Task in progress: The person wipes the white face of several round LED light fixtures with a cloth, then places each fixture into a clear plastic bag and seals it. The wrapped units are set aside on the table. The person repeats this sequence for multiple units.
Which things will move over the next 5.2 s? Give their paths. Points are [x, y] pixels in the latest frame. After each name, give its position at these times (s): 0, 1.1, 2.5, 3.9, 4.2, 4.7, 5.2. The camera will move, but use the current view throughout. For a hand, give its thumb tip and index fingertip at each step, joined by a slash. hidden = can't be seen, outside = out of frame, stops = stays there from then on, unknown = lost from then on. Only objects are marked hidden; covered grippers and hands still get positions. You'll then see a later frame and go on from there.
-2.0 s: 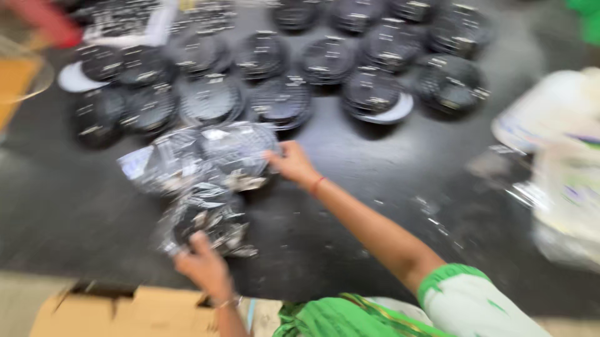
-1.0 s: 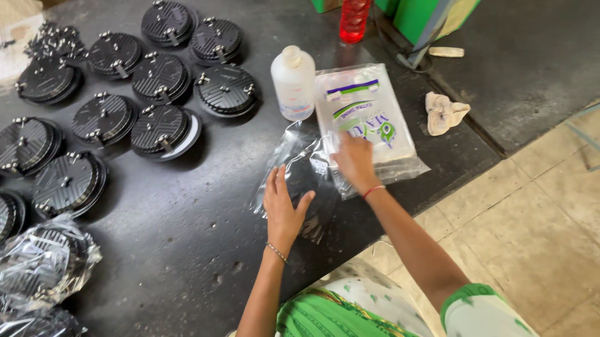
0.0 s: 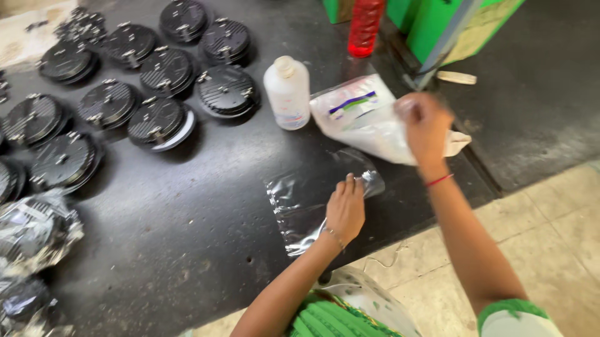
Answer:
printed pack of plastic bags: [375, 122] [363, 142] stops
off-white wiping cloth: [409, 108] [277, 53] [334, 56] [224, 219] [197, 224] [228, 218] [238, 231]
white plastic bottle: [288, 94] [286, 90] [298, 86] [274, 101] stops
round black LED fixture with white face: [157, 122] [157, 122] [170, 201] [209, 208] [210, 208] [214, 207] [131, 234]
left hand: [358, 198]/[355, 177] [254, 240]/[250, 227] [142, 207]/[143, 200] [185, 230]/[176, 213] [180, 231]/[178, 217] [191, 231]/[181, 216] [139, 202]/[122, 183]
right hand: [407, 108]/[402, 103] [280, 63]/[274, 54] [334, 65]/[329, 61] [232, 227]/[199, 230] [207, 243]/[177, 236] [227, 236]/[199, 226] [245, 239]/[216, 231]

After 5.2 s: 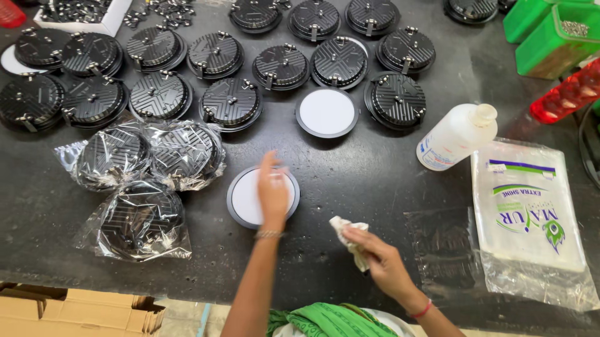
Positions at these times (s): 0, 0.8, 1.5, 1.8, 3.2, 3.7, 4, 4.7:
off-white wiping cloth: [351, 239] [387, 167] [371, 162] [353, 231] [409, 231] [426, 206] [388, 213] [361, 260]
round black LED fixture with white face: [326, 112] [358, 187] [361, 188] [361, 187] [298, 131] stops
round black LED fixture with white face: [396, 99] [396, 99] [396, 99] [396, 99] [375, 137] [364, 212] [358, 229] [363, 226]
left hand: [280, 172]/[274, 148] [341, 208]/[325, 189] [333, 203]/[328, 189] [333, 200]/[326, 186] [352, 154]/[343, 146] [341, 235]/[349, 223] [324, 252]/[321, 231] [330, 236]/[326, 221]
right hand: [365, 253]/[346, 234] [378, 182]/[369, 160] [377, 177]/[365, 165] [373, 249]/[346, 237] [418, 240]/[406, 227] [434, 216]/[430, 196] [398, 223]/[391, 205] [388, 270]/[358, 260]

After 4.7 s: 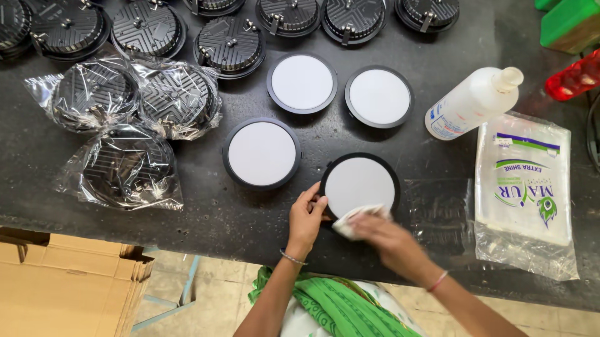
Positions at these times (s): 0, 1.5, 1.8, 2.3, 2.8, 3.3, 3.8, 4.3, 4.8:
off-white wiping cloth: [356, 221] [341, 188] [391, 173] [364, 229] [403, 102] [361, 111] [359, 83] [400, 71] [369, 160]
round black LED fixture with white face: [360, 189] [358, 185] [355, 187] [330, 195] stops
left hand: [325, 197]/[322, 183] [323, 195]/[321, 177] [323, 195]/[320, 180] [295, 197]/[286, 180] [355, 118]/[343, 96] [347, 121]/[344, 104] [349, 119]/[344, 100] [350, 119]/[343, 100] [351, 114]/[343, 96]
right hand: [382, 233]/[354, 221] [343, 208]/[332, 189] [389, 194]/[377, 172] [381, 247]/[362, 228] [405, 105]/[403, 87] [367, 128]/[352, 111] [365, 103]/[354, 86] [390, 84]/[389, 64] [384, 175]/[368, 158]

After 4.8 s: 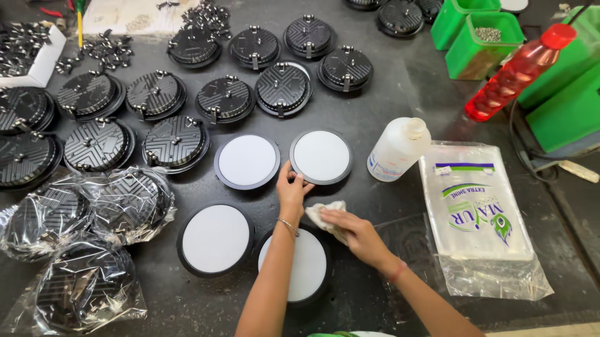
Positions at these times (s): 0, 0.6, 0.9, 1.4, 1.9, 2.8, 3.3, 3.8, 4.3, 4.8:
off-white wiping cloth: [326, 217] [375, 166] [389, 162] [382, 178] [458, 118] [518, 121] [414, 95] [355, 159] [361, 201] [369, 168]
white plastic bottle: [397, 149] [397, 149] [397, 149] [397, 149] [427, 134] [479, 88] [457, 99] stops
round black LED fixture with white face: [321, 155] [353, 130] [371, 118] stops
round black LED fixture with white face: [283, 87] [283, 87] [283, 87] [295, 111] [341, 181] [342, 186] stops
left hand: [305, 173]/[295, 158] [343, 151]/[324, 130] [310, 104]/[308, 107] [297, 127]/[294, 127] [335, 215]/[339, 210] [272, 222]/[272, 214] [301, 194]/[295, 180] [324, 199]/[316, 178] [321, 190]/[318, 175] [323, 194]/[316, 177]
right hand: [344, 228]/[324, 215] [384, 171]/[380, 153] [398, 168]/[396, 150] [388, 183]/[385, 164] [467, 138]/[470, 116] [528, 99]/[530, 85] [423, 103]/[422, 90] [350, 174]/[342, 155] [371, 214]/[352, 201] [367, 178]/[360, 162]

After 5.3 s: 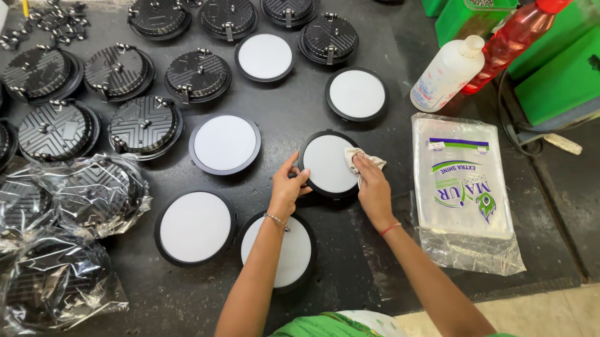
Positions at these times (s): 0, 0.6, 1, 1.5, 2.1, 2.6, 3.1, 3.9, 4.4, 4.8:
off-white wiping cloth: [364, 161] [384, 120] [379, 84] [352, 113] [383, 92] [375, 127] [347, 116] [293, 136] [295, 115] [320, 86]
round black LED fixture with white face: [356, 95] [356, 95] [352, 99] [351, 99] [356, 104] [372, 100] stops
round black LED fixture with white face: [331, 164] [347, 192] stops
round black LED fixture with white face: [264, 57] [264, 57] [264, 57] [264, 57] [264, 57] [264, 57] [273, 69] [306, 112] stops
left hand: [308, 172]/[299, 153] [336, 128]/[320, 111] [341, 121]/[321, 100] [327, 125]/[327, 98] [336, 116]/[328, 96] [341, 99]/[337, 94] [277, 81]/[270, 87] [284, 143]/[278, 131] [285, 127]/[283, 120] [287, 128]/[281, 121]
right hand: [364, 173]/[354, 157] [392, 127]/[388, 112] [377, 94]/[374, 83] [359, 125]/[344, 111] [371, 92]/[367, 90] [384, 136]/[378, 121] [357, 122]/[351, 107] [315, 144]/[292, 143] [303, 124]/[289, 118] [323, 101]/[306, 80]

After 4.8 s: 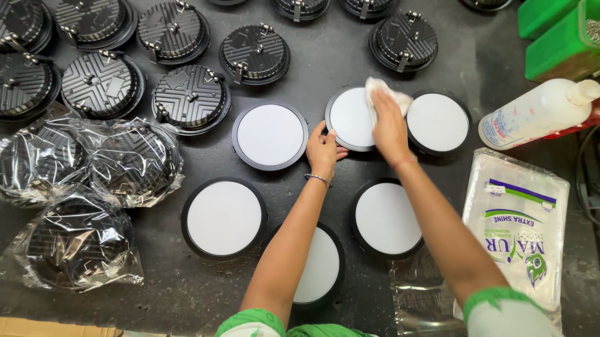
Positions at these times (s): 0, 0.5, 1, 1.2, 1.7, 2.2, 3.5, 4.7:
clear plastic bag: [422, 290] [422, 290] [422, 290] [412, 294] [411, 293] [411, 286] outside outside
off-white wiping cloth: [386, 96] [348, 167] outside outside [564, 249] [561, 245] stops
left hand: [333, 129]/[328, 119] [319, 119]/[324, 121] [382, 267]/[380, 243] outside/[414, 311] [406, 330]/[410, 313] [410, 320]/[413, 318] outside [212, 330]/outside
right hand: [381, 111]/[370, 85] [360, 181]/[346, 164] outside outside [593, 270]/[597, 261] outside/[462, 323] [393, 328]/[393, 317] outside

